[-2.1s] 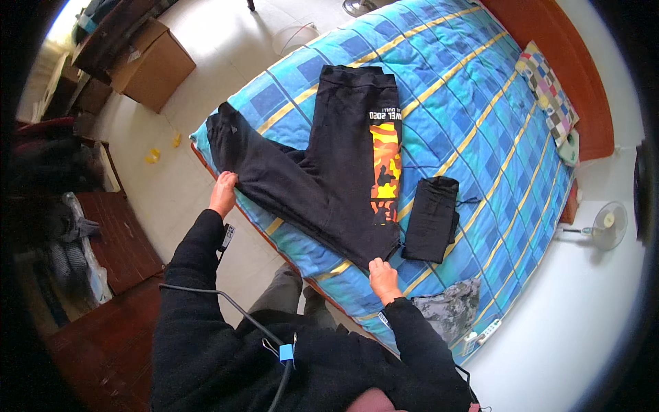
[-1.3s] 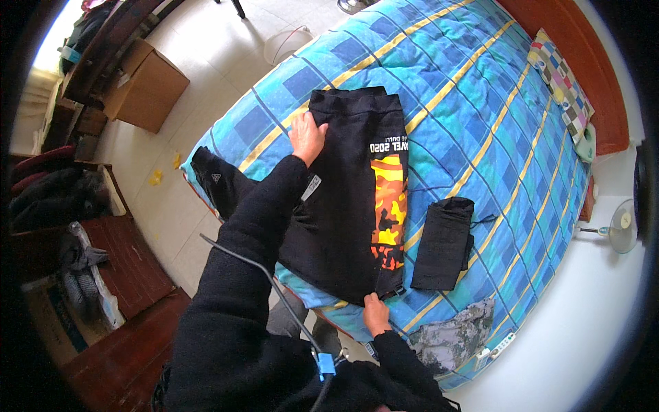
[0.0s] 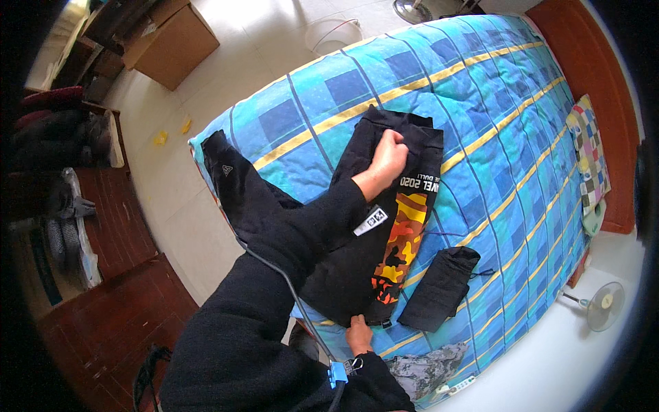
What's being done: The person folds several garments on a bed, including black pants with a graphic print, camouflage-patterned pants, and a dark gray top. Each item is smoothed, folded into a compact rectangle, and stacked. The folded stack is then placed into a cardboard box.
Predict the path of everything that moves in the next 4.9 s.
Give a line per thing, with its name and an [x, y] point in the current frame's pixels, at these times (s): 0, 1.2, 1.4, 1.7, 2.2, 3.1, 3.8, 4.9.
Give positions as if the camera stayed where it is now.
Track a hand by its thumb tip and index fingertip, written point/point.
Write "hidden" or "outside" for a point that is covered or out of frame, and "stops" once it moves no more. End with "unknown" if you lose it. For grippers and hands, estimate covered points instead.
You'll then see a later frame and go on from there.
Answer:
left hand: [403, 146]/[401, 138] [378, 129]/[376, 132] [385, 137]/[372, 134] [391, 185]/[392, 181] [352, 186]/[352, 177] [343, 204]/[345, 198] [334, 195]/[324, 196] [338, 217]/[332, 207]
right hand: [352, 325]/[352, 322] [351, 327]/[353, 322] [352, 326]/[353, 321] [352, 326]/[353, 321] [355, 328]/[354, 323] [438, 145]/[437, 143] [369, 78]/[378, 77] [422, 137]/[423, 141]

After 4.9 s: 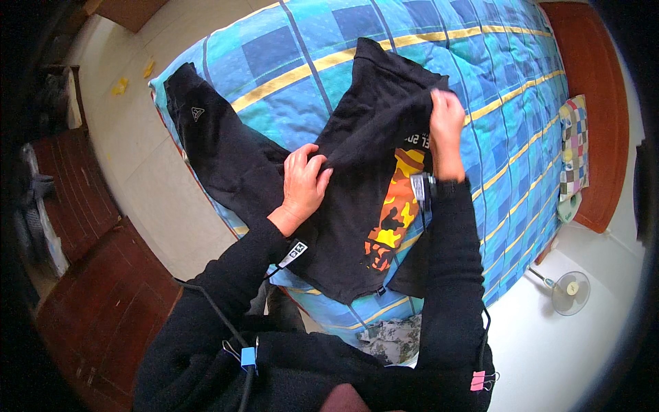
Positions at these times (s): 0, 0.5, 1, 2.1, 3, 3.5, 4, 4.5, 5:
black pants with orange graphic print: [350, 206] [349, 206] [342, 208] [339, 204] [331, 221] [331, 220] [326, 215] [327, 209] [325, 209]
left hand: [328, 172]/[322, 159] [332, 172]/[321, 162] [329, 169]/[317, 169] [319, 157]/[318, 139] [234, 194]/[243, 191] [197, 154]/[205, 152] [186, 98]/[186, 95] [193, 95]/[188, 93] [171, 95]/[167, 98]
right hand: [433, 92]/[431, 96] [393, 63]/[397, 57] [375, 34]/[377, 35] [445, 90]/[448, 98] [297, 270]/[297, 248] [309, 269]/[308, 251] [306, 268]/[306, 250] stops

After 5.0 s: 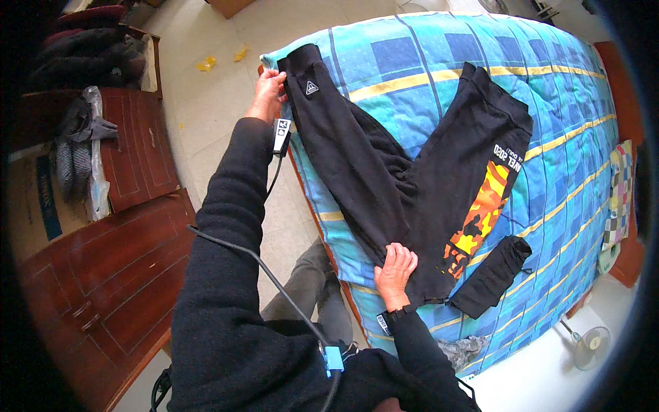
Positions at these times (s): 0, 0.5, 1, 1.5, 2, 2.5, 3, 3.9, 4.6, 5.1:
black pants with orange graphic print: [420, 208] [420, 209] [424, 210] [420, 209] [421, 210] [420, 209] [422, 212] [421, 210] [414, 198] [393, 216]
left hand: [286, 72]/[281, 73] [299, 63]/[294, 62] [273, 76]/[267, 72] [290, 72]/[286, 72] [236, 92]/[242, 87] [252, 132]/[254, 148] [198, 149]/[208, 138] [249, 68]/[256, 66] [264, 110]/[265, 110] [294, 130]/[307, 123]
right hand: [378, 268]/[389, 246] [377, 268]/[389, 246] [376, 268]/[389, 246] [379, 266]/[389, 246] [380, 266]/[389, 245] [379, 265]/[390, 243] [379, 264]/[390, 243] [377, 266]/[389, 243] [397, 217]/[400, 211] [389, 164]/[395, 158]

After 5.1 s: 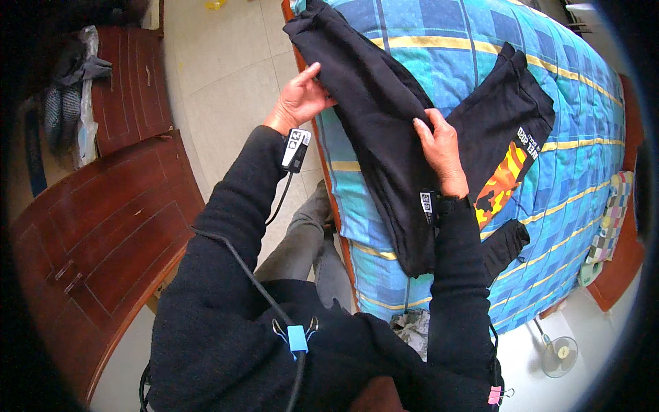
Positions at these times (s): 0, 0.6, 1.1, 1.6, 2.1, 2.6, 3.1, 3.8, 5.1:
black pants with orange graphic print: [417, 175] [414, 170] [409, 168] [409, 166] [409, 163] [408, 160] [411, 160] [408, 156] [448, 175]
left hand: [318, 66]/[333, 63] [337, 57]/[330, 36] [334, 43]/[329, 39] [340, 35]/[340, 35] [298, 41]/[298, 39] [277, 32]/[271, 24] [291, 26]/[283, 26] [302, 17]/[296, 8] [308, 41]/[309, 40]
right hand: [417, 120]/[423, 115] [421, 106]/[426, 102] [423, 102]/[426, 101] [422, 101]/[425, 99] [416, 101]/[419, 99] [418, 99]/[420, 100] [419, 101]/[421, 102] [426, 98]/[430, 102] [406, 140]/[419, 125]

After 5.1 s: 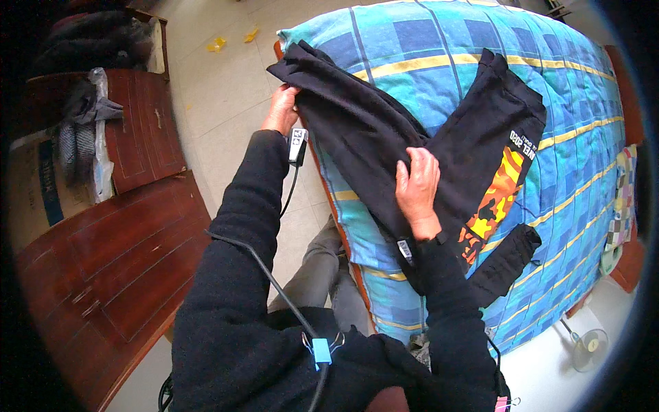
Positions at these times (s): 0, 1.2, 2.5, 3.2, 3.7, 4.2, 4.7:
black pants with orange graphic print: [443, 191] [433, 200] [449, 193] [444, 193] [451, 195] [450, 196] [449, 190]
left hand: [301, 81]/[303, 79] [267, 84]/[274, 78] [376, 215]/[389, 208] [383, 219]/[392, 210] [385, 220]/[389, 216] [380, 224]/[383, 221] [378, 231]/[380, 224]
right hand: [400, 163]/[410, 147] [391, 260]/[406, 237] [402, 193]/[413, 188] [384, 166]/[390, 165] [394, 181]/[399, 179] [395, 182]/[405, 182] [399, 184]/[409, 184]

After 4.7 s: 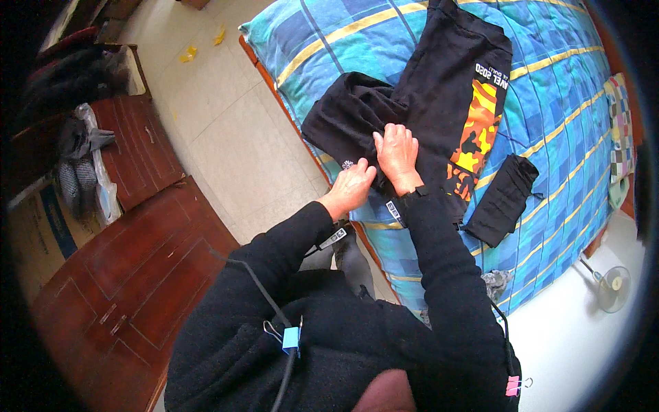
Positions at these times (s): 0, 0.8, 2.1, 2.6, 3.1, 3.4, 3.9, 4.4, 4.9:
black pants with orange graphic print: [427, 132] [426, 130] [449, 123] [449, 133] [440, 125] [447, 130] [438, 125] [418, 182] [446, 120]
left hand: [368, 184]/[368, 176] [309, 92]/[309, 95] [452, 182]/[453, 164] [434, 141]/[453, 125] [414, 142]/[426, 116] [407, 146]/[428, 138] [398, 143]/[421, 148] [361, 220]/[385, 218] [391, 114]/[390, 118]
right hand: [377, 136]/[387, 133] [368, 121]/[370, 106] [423, 162]/[415, 149] [452, 195]/[436, 183] [432, 185]/[428, 186] [448, 204]/[448, 209] [441, 211]/[443, 208] [432, 278]/[437, 265] [529, 160]/[518, 157]

